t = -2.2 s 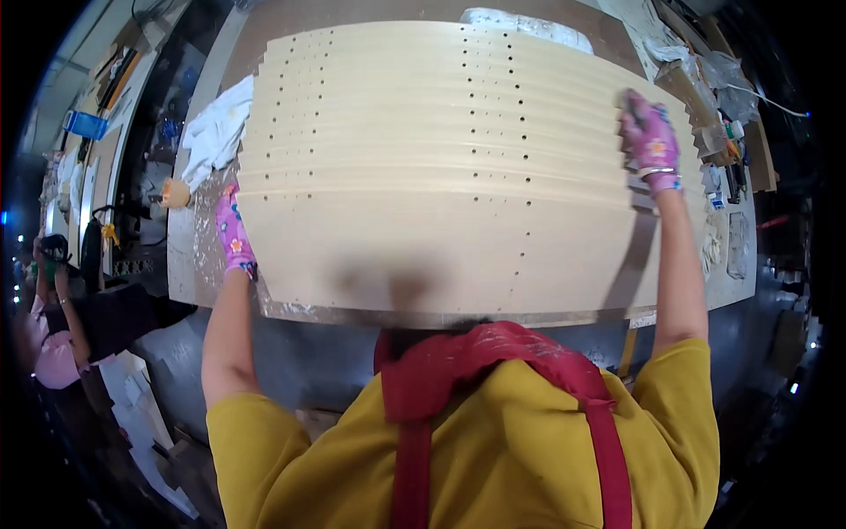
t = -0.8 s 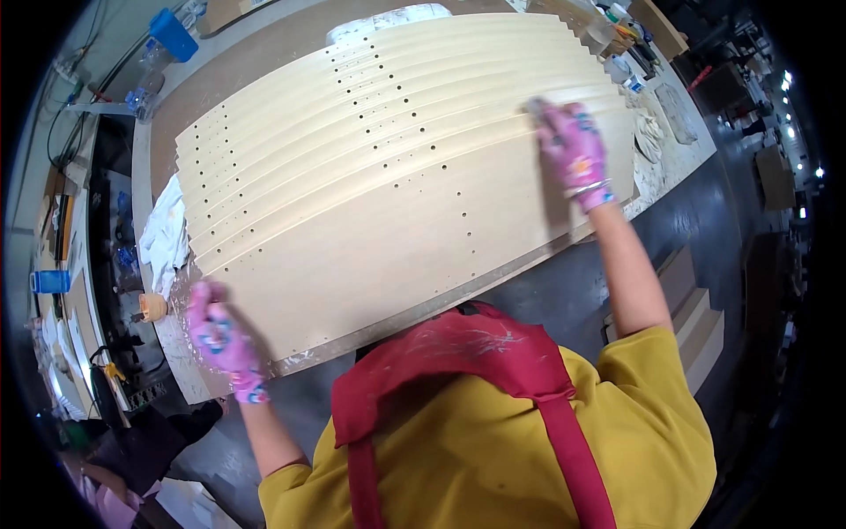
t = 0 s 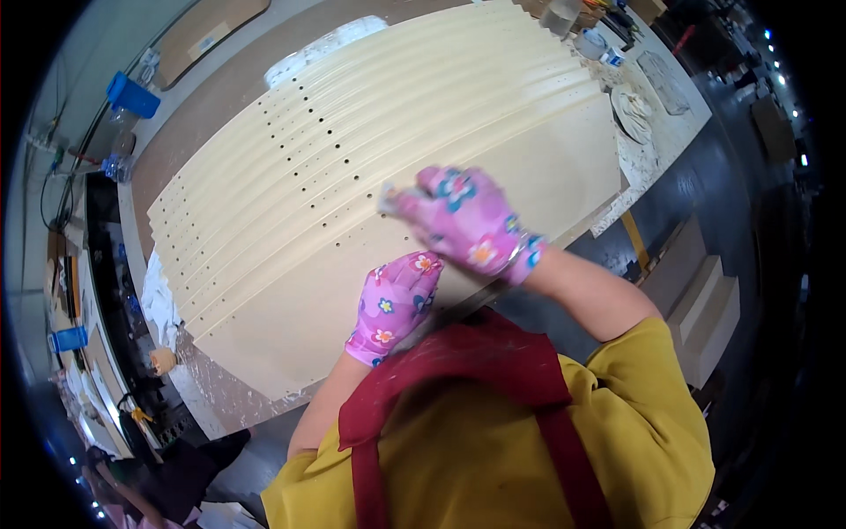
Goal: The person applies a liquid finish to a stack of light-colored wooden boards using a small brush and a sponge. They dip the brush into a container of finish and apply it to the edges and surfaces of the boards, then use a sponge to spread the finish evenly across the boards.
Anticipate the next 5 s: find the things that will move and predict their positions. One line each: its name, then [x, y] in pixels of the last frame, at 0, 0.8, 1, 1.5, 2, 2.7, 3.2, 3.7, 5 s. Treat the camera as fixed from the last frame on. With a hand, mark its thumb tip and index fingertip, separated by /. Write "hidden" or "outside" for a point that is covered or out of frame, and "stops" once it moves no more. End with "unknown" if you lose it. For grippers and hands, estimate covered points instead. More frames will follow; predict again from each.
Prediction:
yellow sponge applicator: [387, 200] [454, 59] [380, 105] [421, 29] [353, 36] [381, 47] [471, 5] [489, 10] [546, 84]
left hand: [425, 291]/[439, 264] [433, 286]/[448, 266] [436, 283]/[438, 261] [439, 298]/[454, 274] [446, 300]/[457, 284] [434, 299]/[442, 285] [437, 297]/[444, 277] [437, 291]/[443, 275] [434, 274]/[439, 262]
right hand: [433, 208]/[409, 184] [472, 71]/[458, 51] [409, 118]/[391, 103] [436, 34]/[426, 21] [366, 47]/[353, 37] [419, 41]/[399, 30] [473, 15]/[460, 0] [483, 29]/[473, 10] [546, 95]/[533, 71]

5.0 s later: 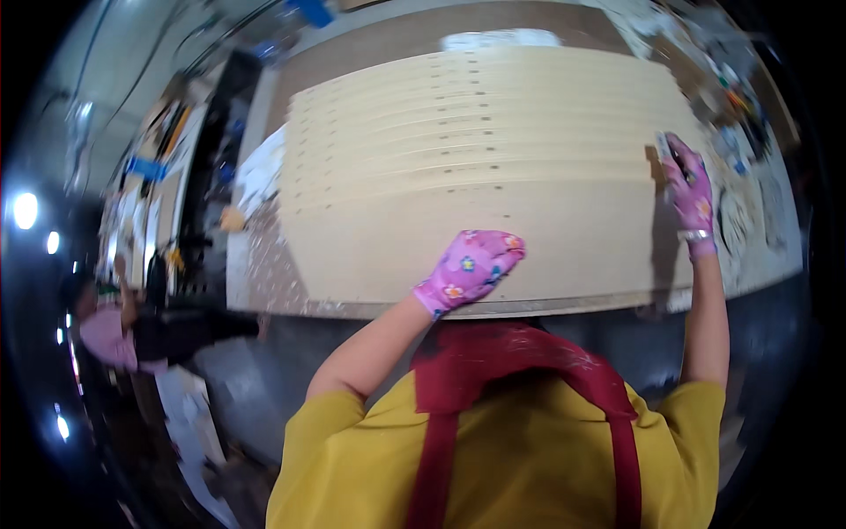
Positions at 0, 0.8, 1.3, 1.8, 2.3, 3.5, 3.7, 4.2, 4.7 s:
yellow sponge applicator: [665, 148] [263, 259] [248, 236] [242, 220] [241, 219] [237, 232] [244, 222] [241, 227] [230, 245]
small wooden brush: [216, 224] [216, 224] [233, 224] [225, 226] [230, 227] [224, 245] [220, 242] [228, 249] [219, 273]
left hand: [510, 265]/[519, 256] [208, 240]/[206, 235] [231, 221]/[229, 222] [209, 227]/[216, 230] [217, 239]/[223, 243] [216, 261]/[225, 259] [212, 260]/[224, 256] [228, 266]/[236, 267] [224, 294]/[226, 290]
right hand: [661, 157]/[658, 134] [268, 245]/[266, 249] [251, 225]/[251, 234] [244, 210]/[244, 219] [247, 211]/[241, 218] [242, 220]/[239, 228] [246, 213]/[243, 222] [245, 217]/[239, 223] [234, 232]/[229, 242]

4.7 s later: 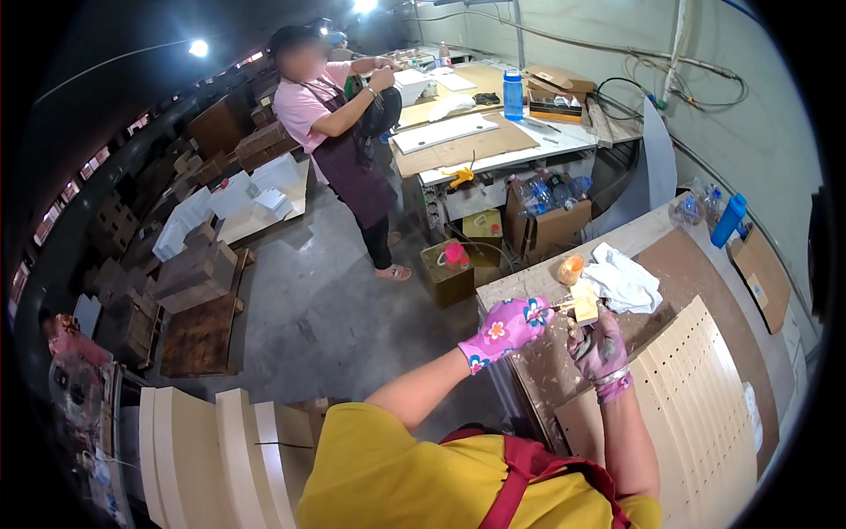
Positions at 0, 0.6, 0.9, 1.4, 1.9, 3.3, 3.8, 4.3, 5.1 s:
yellow sponge applicator: [584, 303] [595, 305] [585, 306] [594, 309] [588, 308] [586, 293] [599, 304] [712, 462] hidden
small wooden brush: [562, 305] [575, 307] [577, 312] [574, 305] [569, 285] [577, 298] [562, 263] [573, 258] [573, 258]
left hand: [545, 321]/[545, 319] [556, 319]/[557, 325] [559, 312]/[557, 327] [560, 313]/[558, 322] [546, 299]/[549, 289] [563, 296]/[562, 308] [559, 262]/[546, 260] [615, 376]/[621, 371] [645, 515]/[652, 514]
right hand: [602, 307]/[586, 300] [613, 309]/[597, 300] [606, 310]/[589, 307] [609, 316]/[595, 309] [606, 315]/[593, 314] [600, 300]/[593, 292] [616, 314]/[600, 305] [717, 474]/[719, 457] unknown

